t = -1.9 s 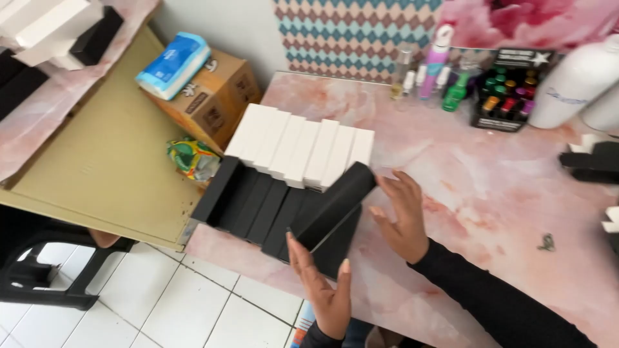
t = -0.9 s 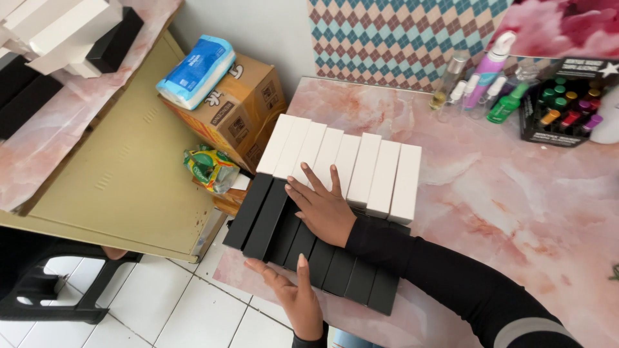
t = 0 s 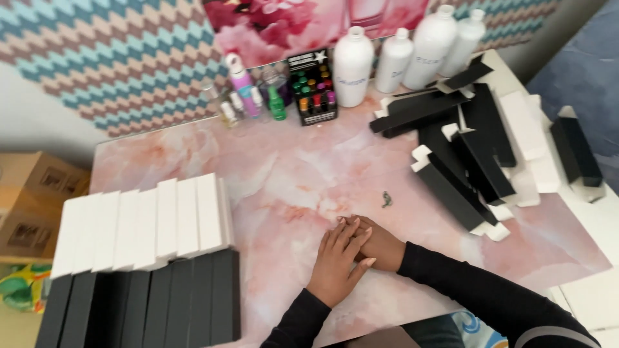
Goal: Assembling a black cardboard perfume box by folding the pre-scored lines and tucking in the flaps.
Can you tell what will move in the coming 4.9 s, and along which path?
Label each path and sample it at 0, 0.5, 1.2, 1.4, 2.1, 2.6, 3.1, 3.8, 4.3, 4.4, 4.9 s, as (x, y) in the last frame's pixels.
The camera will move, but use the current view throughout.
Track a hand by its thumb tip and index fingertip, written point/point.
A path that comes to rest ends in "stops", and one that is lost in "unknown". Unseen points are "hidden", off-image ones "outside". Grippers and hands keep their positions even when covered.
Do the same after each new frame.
black perfume box with white-lined flaps: (453, 192) (453, 192) (446, 189) (403, 181) (317, 187) (325, 185) (321, 199) (327, 211) (323, 192) (327, 189) (320, 170)
left hand: (373, 259)/(370, 229) (423, 248)/(426, 219) (444, 196)/(415, 166) (406, 197)/(377, 167) (325, 179)/(299, 160) (323, 177)/(329, 177) (323, 179)/(322, 172) (326, 179)/(327, 179) (329, 182)/(327, 180) (334, 185)/(331, 182) (328, 183)/(327, 179)
right hand: (342, 263)/(328, 236) (391, 240)/(387, 231) (440, 203)/(431, 182) (427, 206)/(412, 184) (329, 191)/(323, 167) (330, 190)/(334, 187) (334, 186)/(341, 200) (335, 180)/(341, 195) (339, 177)/(345, 194) (344, 174)/(347, 190) (340, 177)/(346, 195)

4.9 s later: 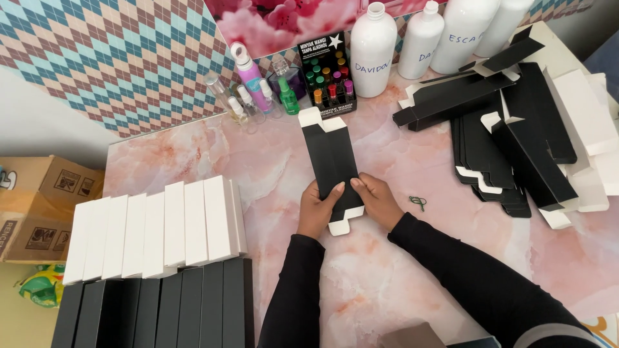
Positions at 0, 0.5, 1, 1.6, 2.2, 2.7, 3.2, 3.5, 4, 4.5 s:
black perfume box with white-lined flaps: (333, 169) (320, 173) (335, 178) (327, 188) (336, 209) (345, 205) (352, 201) (356, 212) (352, 217) (352, 221)
left hand: (342, 184)/(341, 180) (327, 177)/(322, 165) (325, 177)/(318, 153) (323, 175)/(323, 163) (335, 177)/(325, 165) (337, 181)/(341, 174) (354, 195)/(351, 171) (358, 206)/(349, 171) (344, 188)/(334, 165) (340, 186)/(339, 183)
right hand: (355, 177)/(362, 197) (347, 185)/(356, 204) (341, 191)/(344, 166) (346, 190)/(354, 208) (351, 184)/(358, 204) (345, 189)/(354, 179) (360, 177)/(378, 148) (357, 177)/(358, 169) (352, 182)/(352, 177) (352, 183)/(351, 179)

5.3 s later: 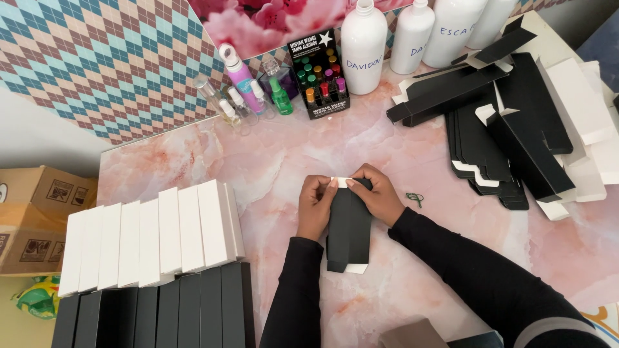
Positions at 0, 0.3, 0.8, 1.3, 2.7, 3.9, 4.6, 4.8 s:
left hand: (332, 178)/(333, 184) (342, 185)/(343, 193) (344, 188)/(346, 187) (342, 195)/(335, 169) (350, 199)/(348, 186) (335, 183)/(335, 178) stops
right hand: (347, 180)/(348, 184) (356, 170)/(356, 177) (355, 173)/(355, 179) (346, 183)/(349, 187) (349, 188)/(354, 156) (349, 182)/(350, 162) (348, 178)/(350, 180) (347, 178)/(352, 185)

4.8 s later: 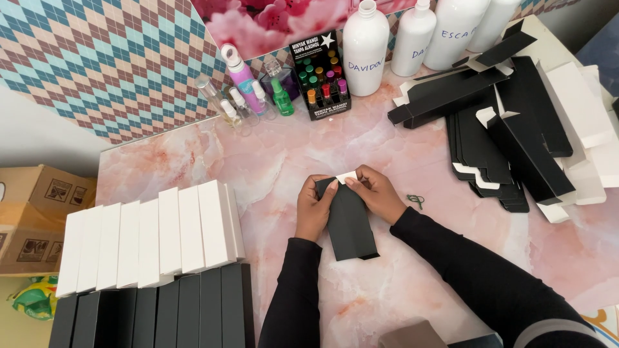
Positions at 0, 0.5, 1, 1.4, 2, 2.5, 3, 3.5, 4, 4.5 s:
black perfume box with white-lined flaps: (348, 217) (352, 216) (352, 216) (350, 216) (334, 205) (344, 181) (340, 185) (336, 202) (347, 212) (356, 181)
left hand: (335, 181)/(334, 180) (341, 185)/(336, 180) (338, 184)/(335, 178) (339, 186)/(333, 182) (312, 178)/(305, 162) (345, 189)/(336, 163) (335, 185)/(336, 172) (335, 184)/(334, 173) (354, 200)/(337, 165) (352, 196)/(336, 166)
right hand: (347, 180)/(352, 186) (350, 182)/(355, 182) (351, 180)/(356, 183) (350, 181)/(356, 187) (344, 198)/(345, 196) (350, 180)/(364, 171) (352, 178)/(352, 176) (350, 180)/(347, 187) (347, 205)/(334, 185) (374, 161)/(366, 146)

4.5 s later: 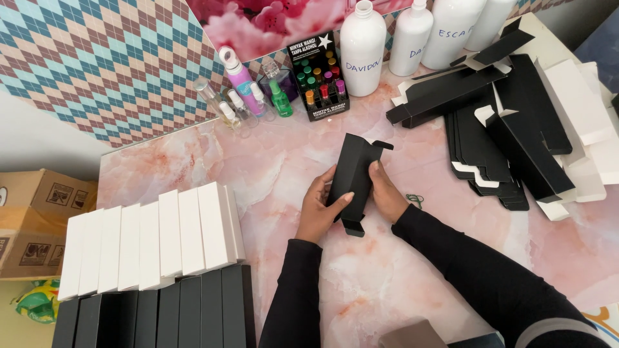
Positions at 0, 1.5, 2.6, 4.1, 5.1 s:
black perfume box with white-lined flaps: (354, 181) (340, 189) (333, 183) (352, 200) (350, 199)
left hand: (351, 196)/(334, 165) (352, 196)/(336, 176) (337, 192)/(313, 165) (358, 210)/(334, 188) (353, 215)/(347, 201)
right hand: (372, 160)/(364, 145) (345, 194)/(352, 170) (348, 193)/(348, 174) (360, 200)/(370, 186) (354, 213)/(348, 202)

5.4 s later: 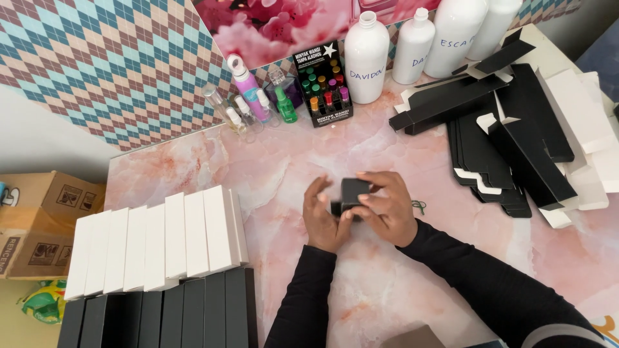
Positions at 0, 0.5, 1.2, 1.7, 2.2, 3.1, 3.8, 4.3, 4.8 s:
black perfume box with white-lined flaps: (354, 196) (318, 180) (350, 197) (351, 207) (353, 208) (353, 210) (343, 192) (360, 208) (355, 213)
left hand: (349, 211)/(326, 191) (325, 194)/(289, 173) (351, 214)/(329, 188) (353, 221)/(344, 201) (351, 227)/(347, 210) (350, 227)/(349, 214) (328, 191)/(318, 164) (346, 190)/(357, 177) (361, 208)/(349, 171)
right hand: (355, 209)/(357, 194) (342, 216)/(348, 180) (357, 207)/(357, 180) (358, 217)/(352, 193) (362, 222)/(359, 210) (364, 216)/(355, 213) (359, 192)/(361, 157) (369, 169)/(366, 163) (353, 197)/(362, 164)

